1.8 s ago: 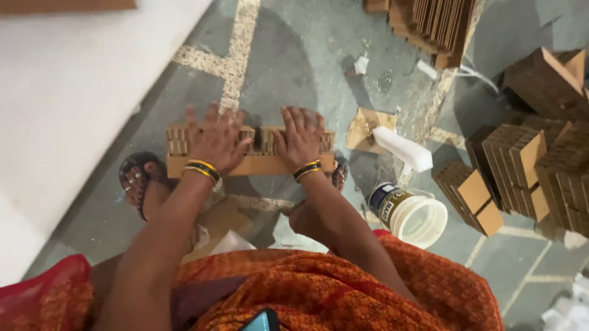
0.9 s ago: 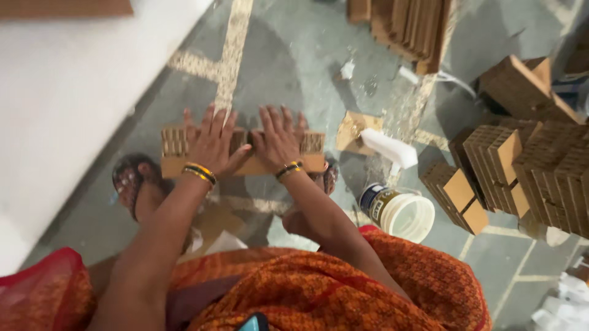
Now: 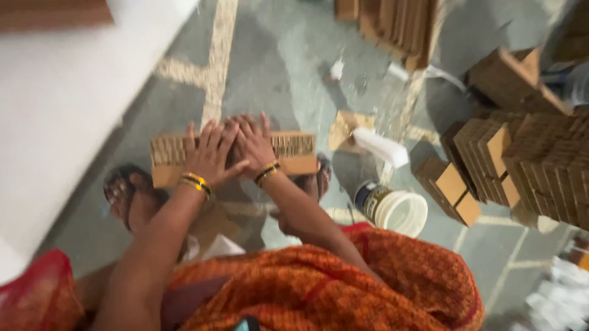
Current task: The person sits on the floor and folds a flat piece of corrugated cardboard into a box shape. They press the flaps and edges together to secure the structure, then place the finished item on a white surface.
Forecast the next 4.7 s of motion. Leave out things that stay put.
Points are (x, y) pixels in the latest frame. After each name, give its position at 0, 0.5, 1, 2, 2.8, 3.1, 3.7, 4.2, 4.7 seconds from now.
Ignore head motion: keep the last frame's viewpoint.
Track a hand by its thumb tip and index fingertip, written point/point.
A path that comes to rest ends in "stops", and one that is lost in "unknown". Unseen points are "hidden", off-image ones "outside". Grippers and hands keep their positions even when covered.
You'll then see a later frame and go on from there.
long honeycomb cardboard assembly: (234, 158) (229, 155) (232, 153) (248, 137) (236, 162) (238, 163) (238, 151) (235, 163) (226, 150)
left hand: (245, 160)/(232, 121) (134, 123)/(125, 131) (147, 121)/(155, 139) (139, 105)/(153, 112) (131, 123)/(134, 131) (167, 119)/(146, 114) (175, 111)/(164, 113) (221, 142)/(217, 119) (225, 148)/(207, 139)
right hand: (235, 141)/(231, 117) (313, 124)/(313, 126) (309, 121)/(312, 125) (331, 142)/(330, 135) (332, 137)/(328, 142) (327, 126)/(323, 133) (326, 120)/(318, 126) (265, 129)/(279, 107) (257, 124)/(267, 101)

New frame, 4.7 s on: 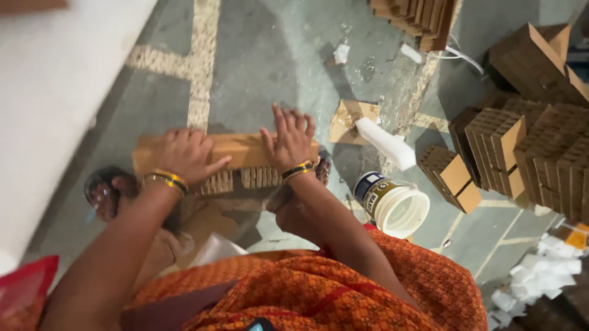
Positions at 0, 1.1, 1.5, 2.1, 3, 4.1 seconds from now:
left hand: (227, 160)/(206, 147) (214, 150)/(202, 148) (217, 150)/(205, 149) (218, 150)/(206, 150) (215, 149)/(205, 147) (223, 162)/(208, 131)
right hand: (264, 131)/(278, 105) (290, 158)/(290, 119) (288, 159)/(290, 118) (285, 160)/(291, 116) (227, 141)/(228, 132) (301, 140)/(299, 134)

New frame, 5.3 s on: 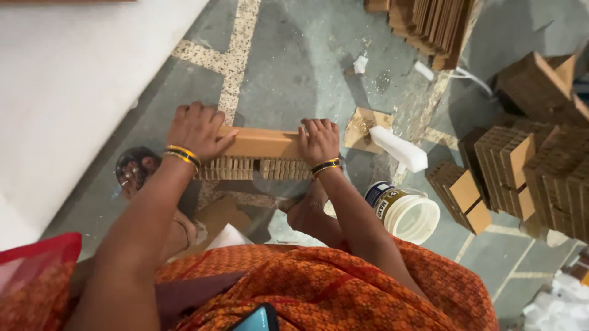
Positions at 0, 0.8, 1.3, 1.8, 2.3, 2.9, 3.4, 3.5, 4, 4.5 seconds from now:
long honeycomb cardboard assembly: (253, 153) (249, 145) (257, 154) (263, 150) (258, 151) (284, 142) (272, 131) (272, 131) (271, 151) (263, 153)
left hand: (233, 135)/(218, 120) (239, 171)/(257, 125) (247, 176)/(263, 127) (221, 173)/(242, 131) (221, 176)/(240, 133) (223, 102)/(195, 104) (192, 107)/(189, 111) (189, 107)/(188, 109) (189, 113)/(181, 115) (184, 123)/(184, 122)
right hand: (301, 130)/(302, 122) (270, 169)/(277, 126) (272, 172)/(282, 126) (265, 167)/(267, 131) (260, 172)/(264, 132) (359, 128)/(347, 126) (353, 144)/(353, 142) (351, 144)/(352, 144) (356, 132)/(342, 142) (342, 141)/(334, 142)

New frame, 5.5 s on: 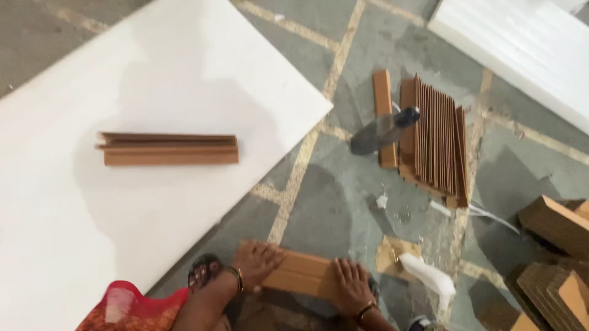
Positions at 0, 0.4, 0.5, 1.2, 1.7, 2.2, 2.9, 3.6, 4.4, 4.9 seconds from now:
long honeycomb cardboard assembly: (300, 272) (299, 268) (299, 267) (296, 274) (295, 269) (295, 273) (291, 266) (284, 265) (289, 264) (292, 264)
left hand: (257, 289)/(282, 250) (257, 284)/(280, 245) (259, 281)/(283, 242) (279, 295)/(299, 252) (280, 288)/(300, 244) (261, 292)/(287, 250) (258, 287)/(282, 243) (277, 290)/(302, 251) (245, 265)/(263, 240) (248, 266)/(265, 239)
right hand: (330, 292)/(337, 257) (328, 282)/(333, 251) (324, 287)/(335, 250) (305, 289)/(316, 255) (301, 286)/(315, 247) (285, 292)/(293, 253) (292, 286)/(297, 244) (326, 283)/(331, 250) (342, 284)/(344, 251) (341, 286)/(343, 252)

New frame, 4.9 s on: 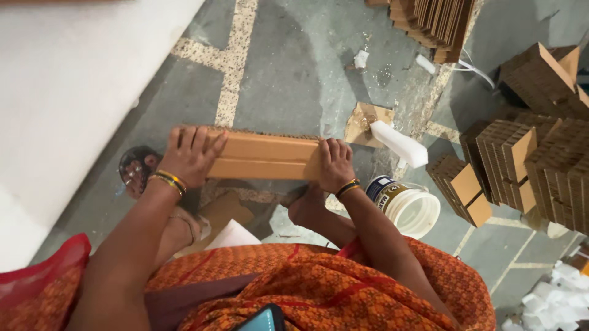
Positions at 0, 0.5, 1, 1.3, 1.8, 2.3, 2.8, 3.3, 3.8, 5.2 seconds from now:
long honeycomb cardboard assembly: (262, 156) (266, 166) (261, 162) (262, 161) (264, 157) (262, 152) (263, 159) (261, 157) (267, 156) (267, 146)
left hand: (207, 164)/(224, 133) (241, 188)/(259, 142) (239, 184)/(264, 139) (240, 182)/(264, 139) (218, 180)/(237, 131) (218, 176)/(238, 129) (247, 180)/(264, 139) (248, 176)/(266, 136) (252, 179)/(272, 134) (179, 105)/(180, 114)
right hand: (318, 171)/(323, 138) (273, 186)/(284, 141) (270, 177)/(273, 139) (269, 178)/(274, 140) (302, 177)/(311, 137) (301, 167)/(310, 133) (269, 183)/(277, 139) (269, 177)/(276, 137) (272, 180)/(281, 137) (353, 134)/(346, 138)

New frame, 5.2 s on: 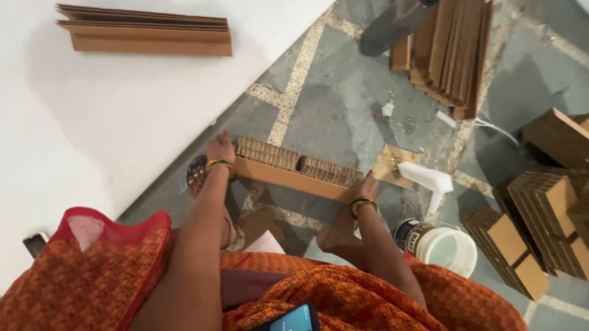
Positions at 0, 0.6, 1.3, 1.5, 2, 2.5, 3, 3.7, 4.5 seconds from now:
left hand: (229, 128)/(228, 138) (238, 137)/(228, 145) (248, 132)/(231, 129) (278, 152)/(268, 142) (277, 156)/(269, 151) (275, 149)/(270, 131) (277, 151)/(269, 136) (230, 122)/(220, 124) (231, 126)/(226, 138)
right hand: (372, 168)/(367, 175) (358, 167)/(352, 179) (342, 162)/(356, 153) (313, 163)/(318, 158) (313, 163)/(318, 160) (340, 154)/(345, 150) (335, 154)/(344, 142) (362, 171)/(358, 174) (358, 179)/(352, 184)

